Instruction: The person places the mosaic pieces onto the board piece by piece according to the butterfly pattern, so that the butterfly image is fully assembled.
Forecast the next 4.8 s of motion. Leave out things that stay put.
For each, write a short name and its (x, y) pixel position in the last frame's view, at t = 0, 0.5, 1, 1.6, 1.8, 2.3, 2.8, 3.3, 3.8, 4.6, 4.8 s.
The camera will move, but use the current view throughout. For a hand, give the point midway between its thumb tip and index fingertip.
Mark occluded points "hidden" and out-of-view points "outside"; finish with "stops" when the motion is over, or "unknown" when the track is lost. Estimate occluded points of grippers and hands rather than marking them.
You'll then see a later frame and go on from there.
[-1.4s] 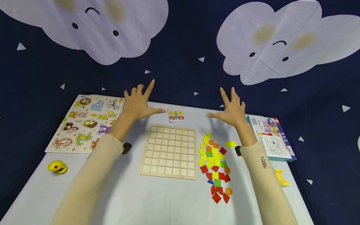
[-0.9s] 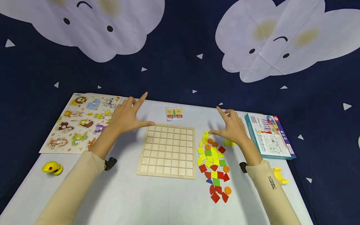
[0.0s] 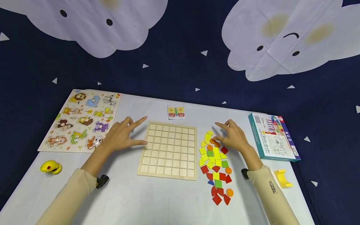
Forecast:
yellow square tile: (210, 133) (210, 133) (210, 133) (211, 132) (211, 132) (211, 132) (201, 129) (179, 130) (162, 133) (151, 133) (151, 133)
left hand: (147, 131) (146, 143) stops
right hand: (215, 131) (214, 132) (212, 133) (213, 133) (212, 132) (213, 134) (203, 131) (182, 132) (164, 134) (153, 134) (153, 134)

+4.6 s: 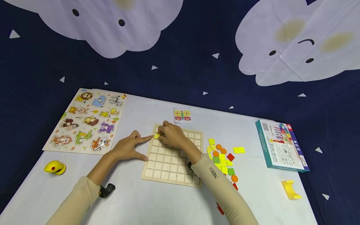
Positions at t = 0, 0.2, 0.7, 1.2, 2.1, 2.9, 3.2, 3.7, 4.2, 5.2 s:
yellow square tile: (212, 141) (212, 141) (212, 141) (211, 141) (211, 140) (193, 136) (181, 136) (167, 136) stops
right hand: (159, 137) (159, 137) (171, 134) (202, 136) (213, 142) (194, 139) (182, 138) (169, 138) (166, 138) (203, 140)

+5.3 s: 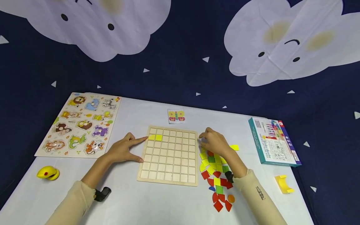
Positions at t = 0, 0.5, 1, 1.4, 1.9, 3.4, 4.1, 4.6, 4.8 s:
yellow quarter-circle tile: hidden (203, 147) (203, 147) (201, 147) (201, 148) (199, 144) (172, 138) (164, 138) (164, 138)
right hand: (200, 141) (204, 149) (203, 150) (202, 147) (202, 149) (200, 145) (173, 140) (166, 140) (165, 140)

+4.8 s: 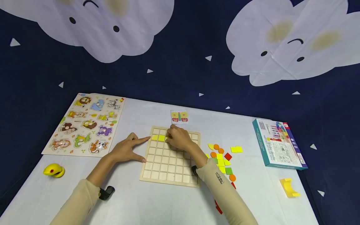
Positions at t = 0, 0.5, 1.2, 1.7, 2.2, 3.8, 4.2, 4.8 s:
orange round tile: (216, 147) (216, 147) (216, 147) (216, 147) (215, 146) (175, 138) stops
right hand: (167, 140) (165, 140) (192, 138) (218, 144) (217, 147) (176, 140) (174, 141) (189, 138)

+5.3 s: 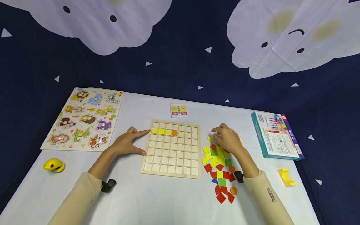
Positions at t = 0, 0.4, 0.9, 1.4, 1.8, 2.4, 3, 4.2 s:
yellow quarter-circle tile: (210, 139) (210, 139) (210, 139) (210, 139) (210, 139) (209, 139) (207, 138) (182, 134)
right hand: (213, 134) (219, 138) (221, 140) (214, 139) (212, 140) (211, 139) (210, 139) (183, 135)

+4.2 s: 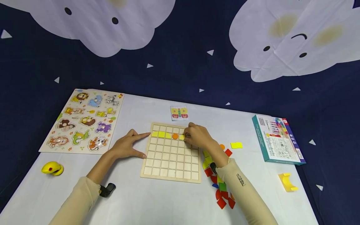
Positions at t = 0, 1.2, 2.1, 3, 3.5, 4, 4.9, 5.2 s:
yellow square tile: (234, 146) hidden (233, 146) (209, 141) (195, 139) (188, 137) stops
right hand: (184, 138) (224, 144) (235, 147) (210, 143) (196, 141) (190, 138) (208, 141) (220, 149)

